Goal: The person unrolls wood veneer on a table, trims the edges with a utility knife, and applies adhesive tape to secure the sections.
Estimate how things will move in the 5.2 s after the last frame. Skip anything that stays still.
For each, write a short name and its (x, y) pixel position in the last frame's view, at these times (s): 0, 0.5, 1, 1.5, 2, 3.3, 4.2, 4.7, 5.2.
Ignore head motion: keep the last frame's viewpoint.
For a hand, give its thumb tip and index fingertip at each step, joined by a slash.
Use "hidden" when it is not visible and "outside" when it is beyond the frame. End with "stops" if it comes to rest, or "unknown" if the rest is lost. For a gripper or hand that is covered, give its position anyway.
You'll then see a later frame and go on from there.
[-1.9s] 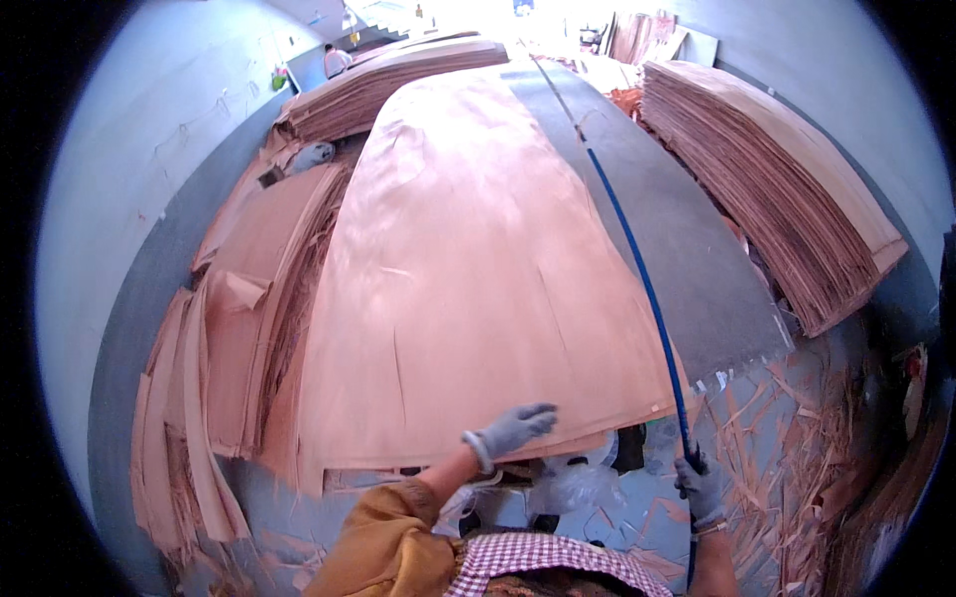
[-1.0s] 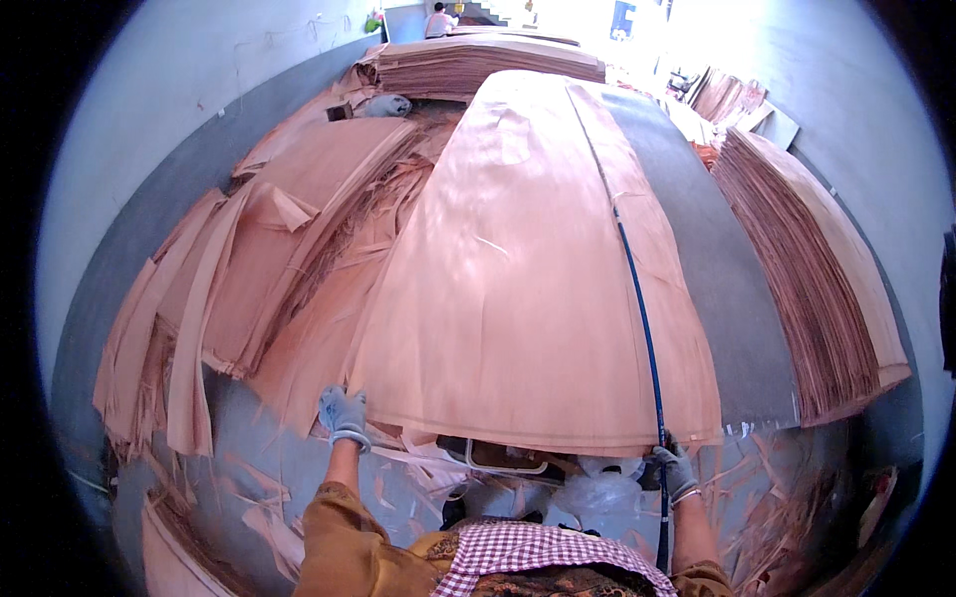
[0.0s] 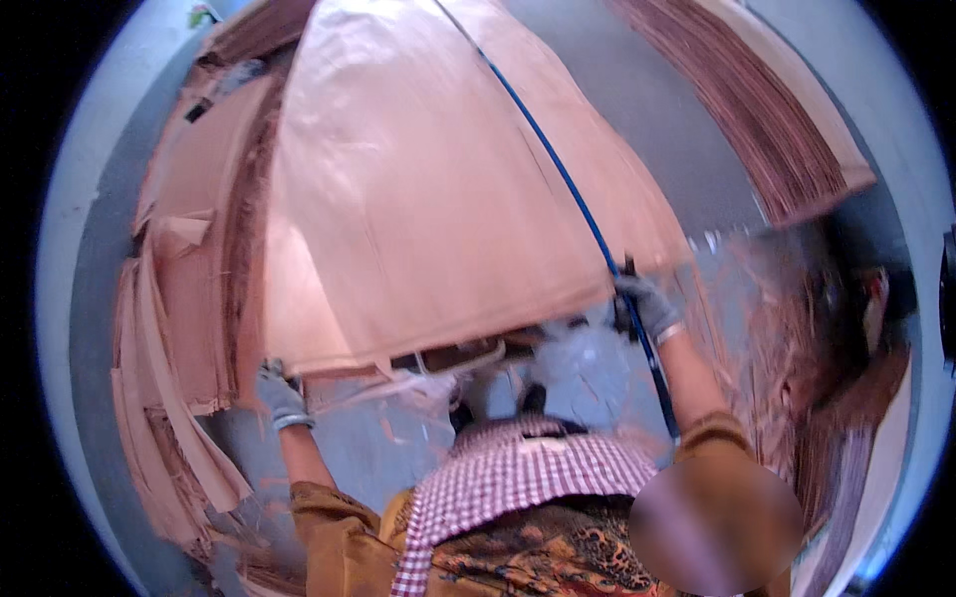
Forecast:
long blue pole: (538, 134) (535, 94) (529, 95) (523, 102) (532, 105) (558, 104) (687, 124) (686, 122) (644, 116)
wide veneer sheet: (418, 172) (406, 139) (399, 139) (377, 164) (382, 187) (436, 141) (500, 136) (493, 116) (425, 148)
narrow veneer strip: (590, 149) (590, 149) (590, 149) (590, 149) (590, 149) (590, 149) (622, 161) (531, 143) (455, 162)
black utility knife: (629, 272) (641, 269) (637, 285) (629, 263) (640, 267) (655, 293) (760, 320) (750, 313) (739, 309)
left hand: (280, 353)/(275, 346) (300, 351)/(296, 345) (288, 345)/(283, 338) (294, 347)/(296, 346) (291, 346)/(289, 350) (288, 353)/(277, 349) (638, 276)/(643, 243) (525, 223)/(520, 221) (423, 289)/(390, 289)
right hand: (627, 284)/(621, 277) (627, 279)/(632, 279) (621, 298)/(625, 292) (617, 271)/(620, 267) (618, 274)/(621, 264) (642, 301)/(644, 307) (747, 314)/(746, 322) (740, 310)/(738, 319) (724, 306)/(723, 313)

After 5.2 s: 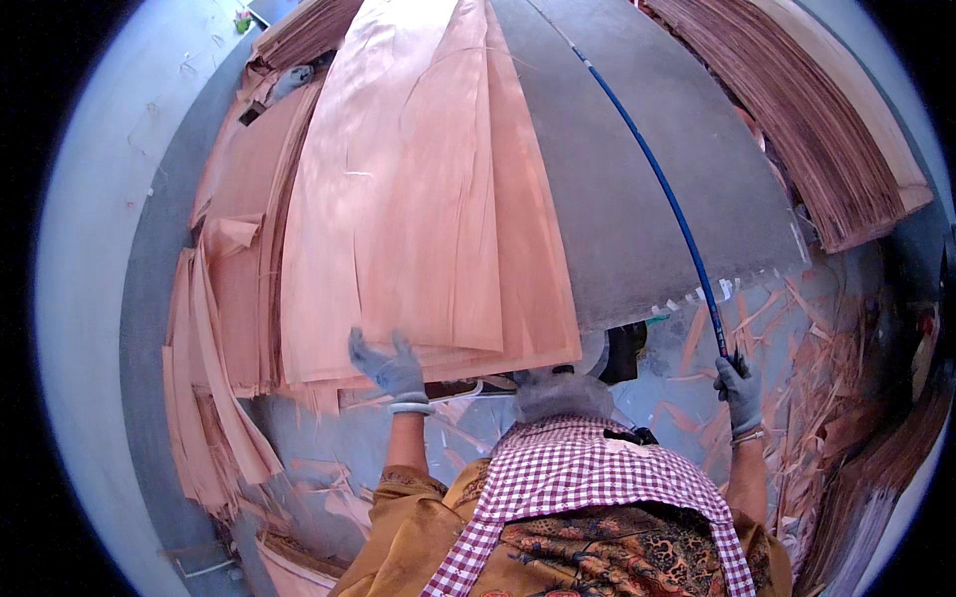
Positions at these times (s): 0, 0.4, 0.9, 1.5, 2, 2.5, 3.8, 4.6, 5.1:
long blue pole: (635, 134) (613, 123) (611, 128) (615, 154) (645, 174) (624, 100) (539, 112) (615, 110) (562, 92)
wide veneer sheet: (396, 194) (398, 178) (369, 152) (419, 129) (419, 129) (419, 129) (419, 129) (402, 142) (427, 139)
narrow veneer strip: (433, 201) (437, 177) (429, 140) (539, 70) (588, 69) (489, 96) (464, 139) (505, 131) (554, 102)
black utility knife: (739, 366) (725, 370) (712, 372) (709, 398) (720, 399) (738, 370) (689, 343) (725, 364) (718, 322)
left hand: (396, 332)/(367, 331) (456, 306)/(434, 294) (386, 248)/(393, 237) (594, 149)/(577, 166) (649, 212)/(633, 209) (467, 163)/(462, 158) (472, 287)/(439, 272) (478, 279)/(460, 235) (638, 272)/(631, 219)
right hand: (721, 361)/(721, 368) (709, 365)/(709, 373) (698, 372)/(700, 378) (690, 400)/(692, 403) (701, 400)/(703, 405) (719, 372)/(724, 380) (672, 349)/(673, 357) (704, 367)/(705, 377) (701, 332)/(697, 341)

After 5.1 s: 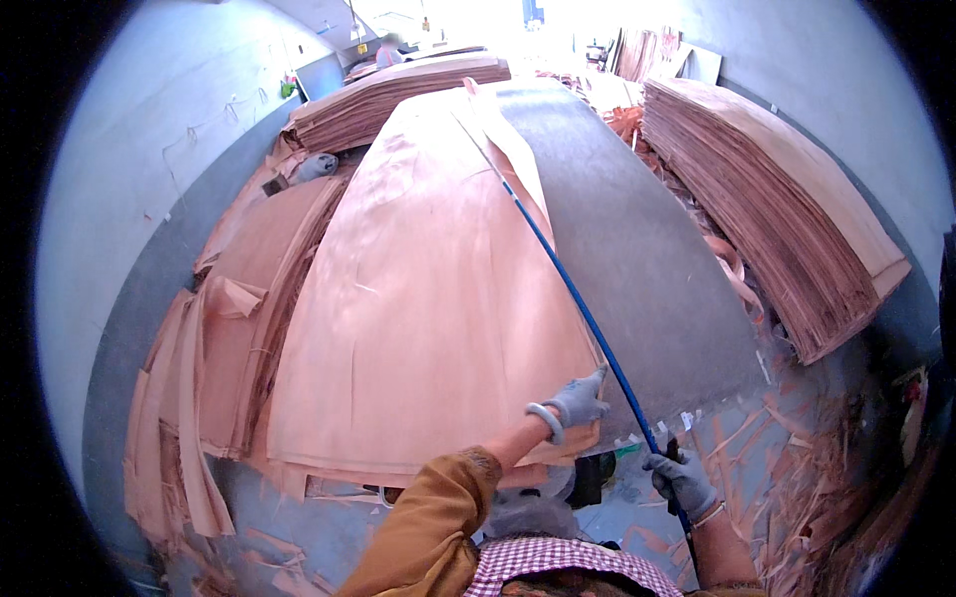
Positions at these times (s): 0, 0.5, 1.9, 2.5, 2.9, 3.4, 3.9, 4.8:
long blue pole: (550, 251) (575, 252) (623, 286) (632, 308) (635, 298) (626, 266) (640, 278) (639, 281)
wide veneer sheet: (433, 284) (446, 281) (483, 317) (508, 342) (476, 325) (488, 305) (471, 302) (480, 304)
narrow veneer strip: (545, 254) (544, 192) (577, 267) (619, 299) (619, 299) (619, 299) (619, 299) (618, 287)
black utility knife: (672, 451) (667, 436) (703, 458) (702, 464) (713, 467) (720, 477) (715, 473) (728, 503)
left hand: (604, 409)/(601, 363) (600, 444)/(601, 428) (567, 471)/(575, 443) (543, 437)/(545, 432) (495, 416)/(493, 410) (566, 462)/(568, 453) (576, 465)/(576, 449) (638, 438)/(645, 425)
right hand: (655, 460)/(652, 468) (652, 440)/(645, 449) (687, 464)/(689, 471) (688, 472)/(683, 478) (695, 475)/(694, 481) (703, 485)/(701, 492) (700, 477)/(700, 482) (709, 508)/(709, 513)

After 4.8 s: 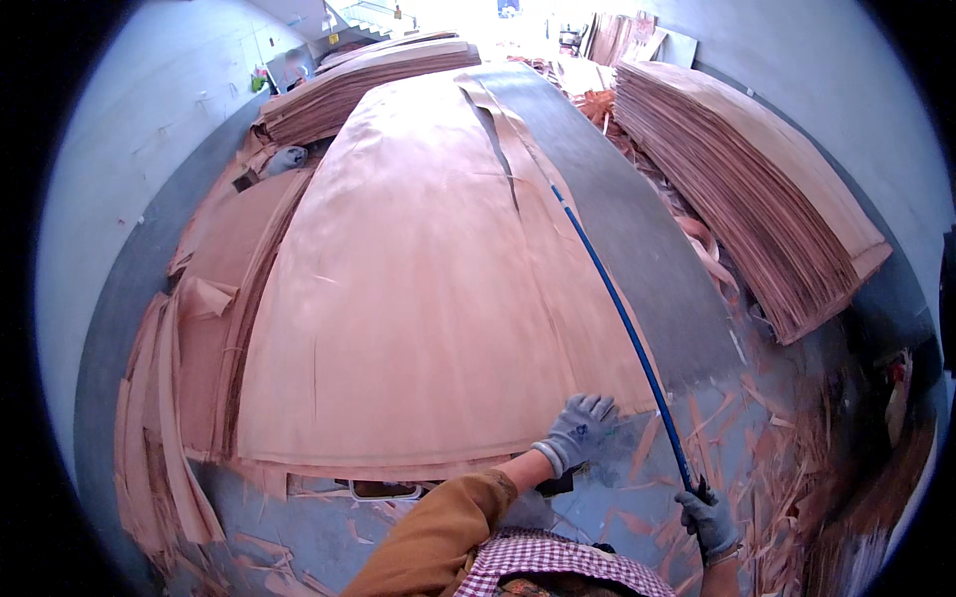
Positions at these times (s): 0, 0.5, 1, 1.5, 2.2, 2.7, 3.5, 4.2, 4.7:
long blue pole: (595, 261) (615, 276) (609, 260) (586, 256) (486, 274) (410, 246) (415, 318) stops
narrow veneer strip: (575, 269) (587, 287) (583, 279) (571, 274) (607, 326) (608, 323) (595, 310) stops
black utility knife: (704, 491) (712, 492) (710, 503) (706, 493) (536, 350) (686, 431) (490, 400) (340, 376) (340, 413)
short white tape piece: hidden hidden hidden hidden hidden hidden (453, 404) (334, 389) (329, 419)
left hand: (605, 425)/(611, 411) (612, 427)/(606, 417) (609, 422)/(605, 424) (623, 435)/(619, 433) (581, 462)/(600, 463) (387, 419)/(384, 416) (333, 438)/(311, 418) (329, 405)/(321, 383) (328, 407)/(325, 383)
right hand: (683, 496)/(684, 501) (691, 498)/(692, 506) (690, 507)/(689, 514) (687, 496)/(687, 502) (532, 362)/(532, 362) (671, 435)/(674, 419) (479, 410)/(479, 410) (339, 389)/(344, 384) (341, 422)/(340, 420)

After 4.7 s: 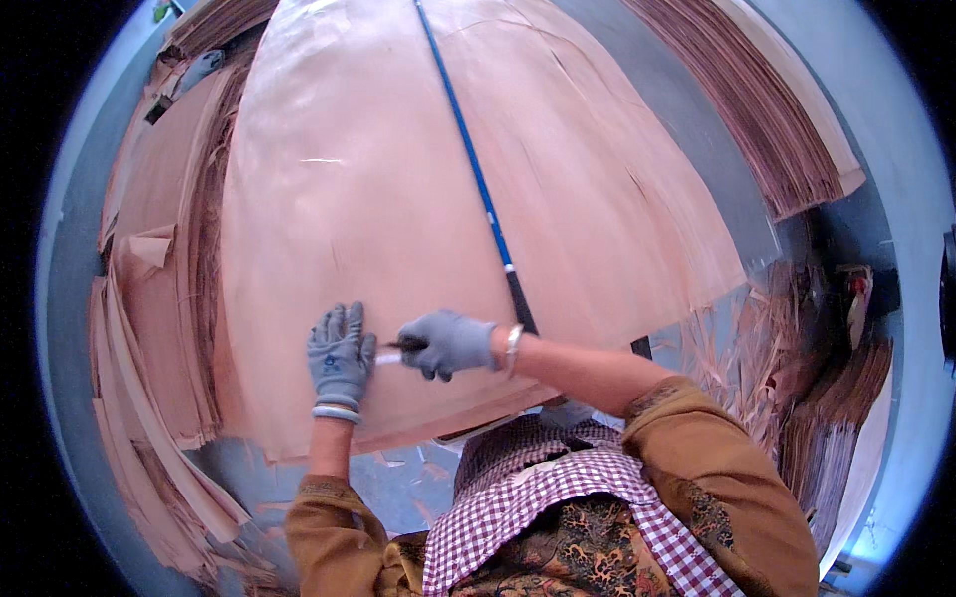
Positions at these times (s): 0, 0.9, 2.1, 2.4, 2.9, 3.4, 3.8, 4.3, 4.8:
black utility knife: (406, 345) (666, 281) (616, 420) (688, 432) (862, 343) (531, 393) (519, 423) (499, 404) (527, 414)
short white tape piece: (387, 357) (342, 316) stops
long white tape strip: hidden hidden hidden (676, 436) (764, 374) (567, 447) (480, 422) (558, 419) (646, 409)
left hand: (367, 337)/(354, 306) (567, 288)/(570, 260) (571, 375)/(564, 372) (663, 429)/(671, 402) (680, 433)/(674, 434) (554, 460)/(551, 453) (437, 392)/(421, 380) (363, 507)/(358, 502) (448, 545)/(443, 543)
right hand: (415, 358)/(406, 353) (661, 301)/(643, 299) (610, 436)/(602, 415) (684, 449)/(674, 442) (851, 334)/(845, 326) (553, 409)/(536, 404) (523, 433)/(514, 425) (517, 423)/(507, 416) (552, 440)/(535, 433)

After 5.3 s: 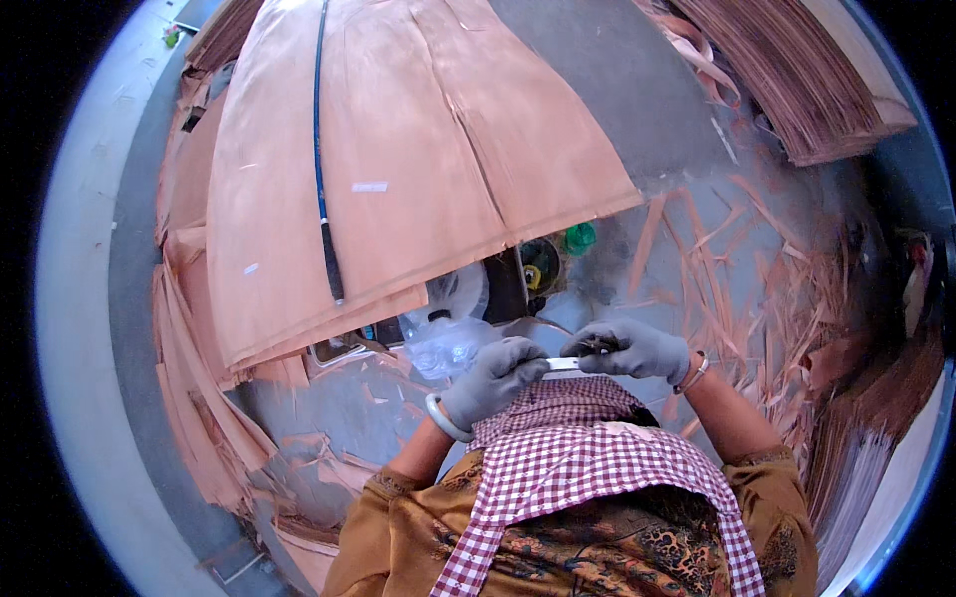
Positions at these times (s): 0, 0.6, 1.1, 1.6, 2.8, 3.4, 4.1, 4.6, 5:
narrow veneer strip: (523, 104) (523, 104) (516, 109) (519, 112) (522, 113) (505, 97) stops
black utility knife: (595, 346) (628, 242) (637, 218) (643, 218) (636, 214) (620, 214) (539, 179) stops
long white tape strip: (562, 364) (574, 245) (591, 197) (599, 195) (593, 191) (580, 207) (509, 206) (514, 206) (517, 204)
left hand: (542, 370)/(540, 364) (497, 253)/(502, 247) (502, 252)/(496, 222) (503, 246)/(499, 219) (509, 243)/(505, 219) (509, 247)/(507, 221) (526, 243)/(506, 218) (528, 246)/(508, 217) (527, 240)/(513, 213)
right hand: (582, 370)/(568, 362) (612, 258)/(607, 254) (620, 220)/(614, 224) (626, 220)/(617, 225) (620, 218)/(613, 222) (602, 225)/(600, 234) (546, 196)/(531, 196) stops

